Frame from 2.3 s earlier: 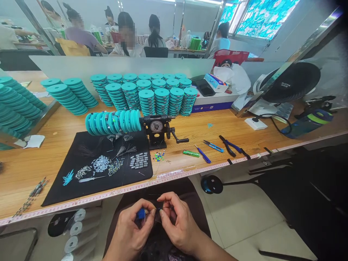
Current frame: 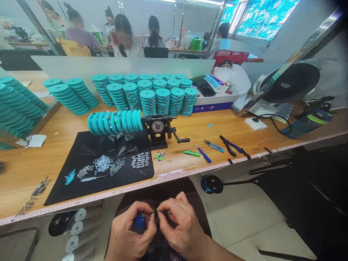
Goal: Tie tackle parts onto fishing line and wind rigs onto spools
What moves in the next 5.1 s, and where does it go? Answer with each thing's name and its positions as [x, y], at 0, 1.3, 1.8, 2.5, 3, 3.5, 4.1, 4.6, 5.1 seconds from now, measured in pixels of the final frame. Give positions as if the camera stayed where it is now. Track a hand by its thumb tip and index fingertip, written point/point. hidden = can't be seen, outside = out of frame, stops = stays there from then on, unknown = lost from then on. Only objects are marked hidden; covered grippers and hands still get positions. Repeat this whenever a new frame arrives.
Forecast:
small blue-capped bundle of tackle parts: [139, 221] [140, 215] [142, 215] [142, 215] [140, 219] [139, 213] [142, 216] [143, 217] [146, 218]
left hand: [151, 215]/[152, 216] [157, 210]/[152, 219] [159, 212]/[153, 220] [159, 212]/[158, 209] [153, 218]/[150, 225] [153, 211]/[152, 219] [151, 214]/[151, 218] [150, 215]/[151, 222] [152, 216]/[152, 221]
right hand: [164, 213]/[160, 217] [162, 213]/[156, 217] [164, 215]/[158, 224] [168, 210]/[163, 217] [162, 206]/[161, 214] [162, 204]/[158, 209] [158, 215]/[157, 211] [161, 209]/[159, 214] [163, 214]/[161, 222]

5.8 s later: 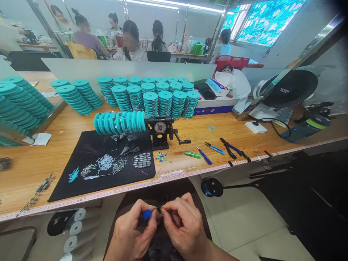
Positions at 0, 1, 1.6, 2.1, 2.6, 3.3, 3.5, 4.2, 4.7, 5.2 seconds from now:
left hand: [154, 213]/[155, 217] [155, 211]/[157, 209] [152, 210]/[153, 216] [153, 208]/[153, 214] [154, 209]/[154, 217] [152, 210]/[151, 220] [154, 207]/[153, 216] [158, 205]/[157, 213] [159, 208]/[157, 209] [159, 212]/[156, 213]
right hand: [167, 208]/[164, 215] [164, 210]/[161, 216] [164, 213]/[159, 217] [162, 213]/[159, 219] [164, 211]/[160, 217] [164, 217]/[158, 223] [161, 214]/[159, 216] [168, 214]/[166, 209] [167, 211]/[165, 212] [170, 210]/[167, 215]

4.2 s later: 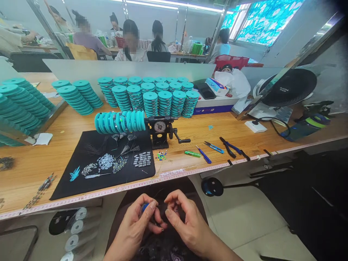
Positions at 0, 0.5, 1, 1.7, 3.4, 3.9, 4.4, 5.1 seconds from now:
small blue-capped bundle of tackle parts: [145, 207] [148, 208] [148, 211] [146, 214] hidden hidden [112, 242] [138, 207]
thin fishing line rig: [162, 208] [162, 208] [162, 208] [161, 209] hidden hidden hidden [152, 204]
left hand: [158, 202]/[157, 211] [159, 205]/[157, 206] [159, 209]/[155, 211] [162, 211]/[158, 213] unknown

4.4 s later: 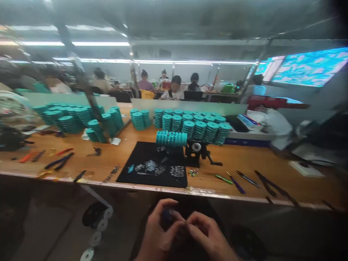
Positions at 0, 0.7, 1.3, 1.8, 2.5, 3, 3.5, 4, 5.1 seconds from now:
small blue-capped bundle of tackle parts: [167, 215] [180, 203] [186, 205] [184, 201] [186, 207] [187, 207] [188, 212] [190, 214] [188, 209]
thin fishing line rig: hidden [191, 206] [193, 204] [192, 205] [193, 209] [193, 210] [194, 215] [197, 218] [197, 212]
left hand: [186, 221]/[178, 206] [188, 208]/[181, 209] [194, 210]/[190, 214] [192, 202]/[192, 211] [196, 207]/[192, 219] [197, 207]/[193, 218] [197, 216]/[194, 223] [199, 218]/[195, 226] [198, 213]/[191, 217]
right hand: [185, 229]/[190, 240] [197, 207]/[195, 212] [198, 205]/[193, 207] [199, 209]/[194, 210] [197, 209]/[192, 210] [197, 210]/[192, 213] [195, 212]/[192, 215] [197, 214]/[196, 220] [200, 206]/[197, 215]

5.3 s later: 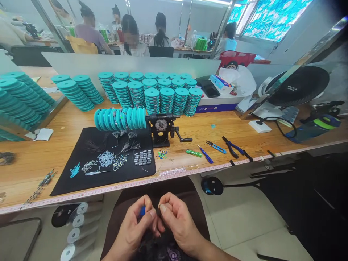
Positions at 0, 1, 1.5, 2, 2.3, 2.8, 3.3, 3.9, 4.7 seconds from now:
small blue-capped bundle of tackle parts: [142, 211] [146, 210] [147, 216] [145, 218] [142, 215] [130, 198] [93, 159] [123, 142] [123, 142]
thin fishing line rig: [158, 208] [159, 203] [160, 206] [160, 208] [158, 207] [152, 196] [168, 187] [173, 197] [164, 205]
left hand: [156, 209]/[150, 216] [156, 208]/[158, 208] [158, 212]/[155, 218] [159, 213]/[157, 222] [158, 209]/[158, 213] [138, 195]/[136, 197] [109, 154]/[108, 154] [156, 197]/[159, 199] [169, 212]/[167, 223]
right hand: [161, 204]/[159, 209] [163, 202]/[163, 207] [163, 203]/[163, 209] [162, 209]/[162, 212] [163, 212]/[159, 209] [167, 197]/[165, 201] [177, 189]/[176, 196] [183, 201]/[180, 206] [165, 201]/[160, 203]

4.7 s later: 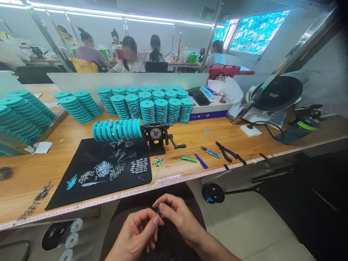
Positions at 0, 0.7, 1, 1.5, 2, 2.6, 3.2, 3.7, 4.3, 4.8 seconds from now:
thin fishing line rig: [159, 210] [162, 210] [161, 206] [167, 203] [162, 204] [157, 205] [149, 195] [147, 204] [146, 196] [149, 199]
dark blue-handled pick tool: [201, 161] [201, 161] [201, 161] [201, 161] [204, 154] [166, 202] [159, 214] [160, 210] [154, 209] [154, 213]
left hand: [163, 216]/[161, 230] [163, 212]/[160, 221] [160, 211]/[160, 217] unknown
right hand: [159, 206]/[155, 209] [164, 204]/[161, 208] [167, 201]/[165, 207] [179, 187]/[178, 191] [200, 154]/[201, 155] [158, 204]/[159, 209] [155, 204]/[149, 195] [155, 210]/[148, 207] [153, 202]/[149, 199] [157, 202]/[147, 202]

